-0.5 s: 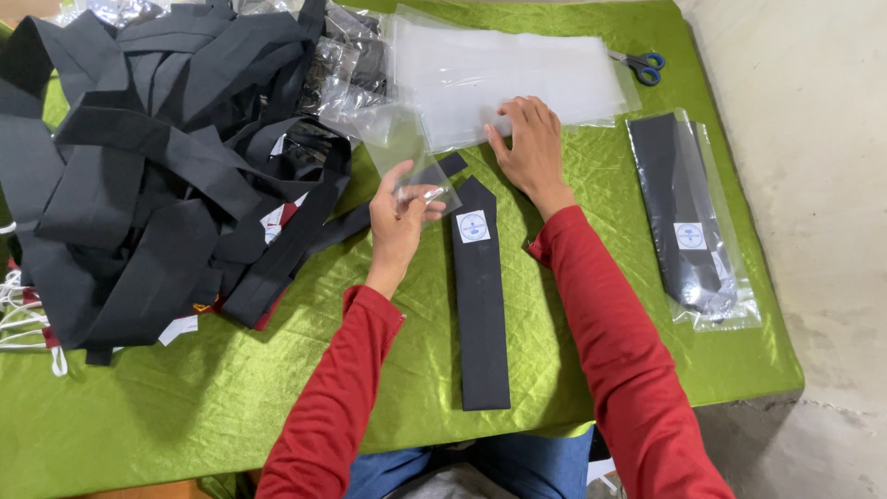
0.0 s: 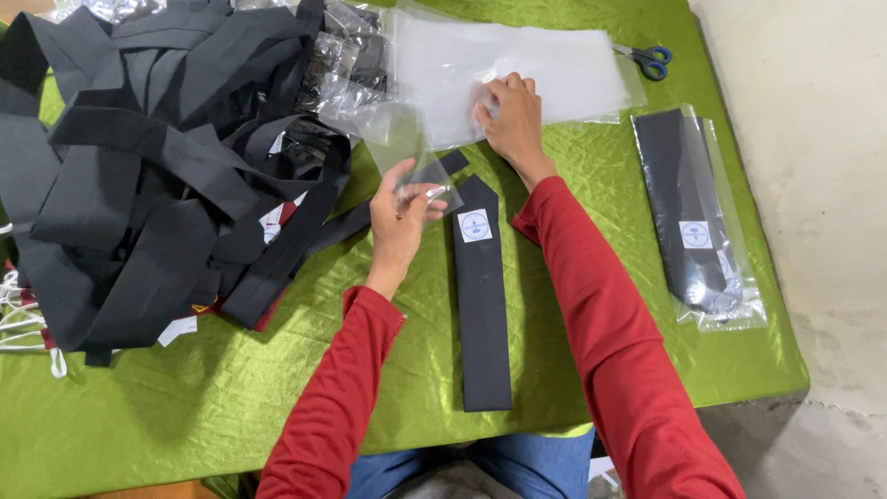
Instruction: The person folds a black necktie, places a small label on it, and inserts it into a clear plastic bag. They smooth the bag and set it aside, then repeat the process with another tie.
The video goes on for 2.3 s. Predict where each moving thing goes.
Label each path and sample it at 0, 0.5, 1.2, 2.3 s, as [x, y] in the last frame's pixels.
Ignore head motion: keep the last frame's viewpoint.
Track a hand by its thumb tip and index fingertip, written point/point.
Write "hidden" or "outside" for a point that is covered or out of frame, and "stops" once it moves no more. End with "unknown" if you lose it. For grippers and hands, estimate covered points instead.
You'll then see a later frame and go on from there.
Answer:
right hand: [479, 107]/[486, 93] [498, 105]/[499, 97] [486, 122]/[485, 85] [464, 141]/[450, 166]

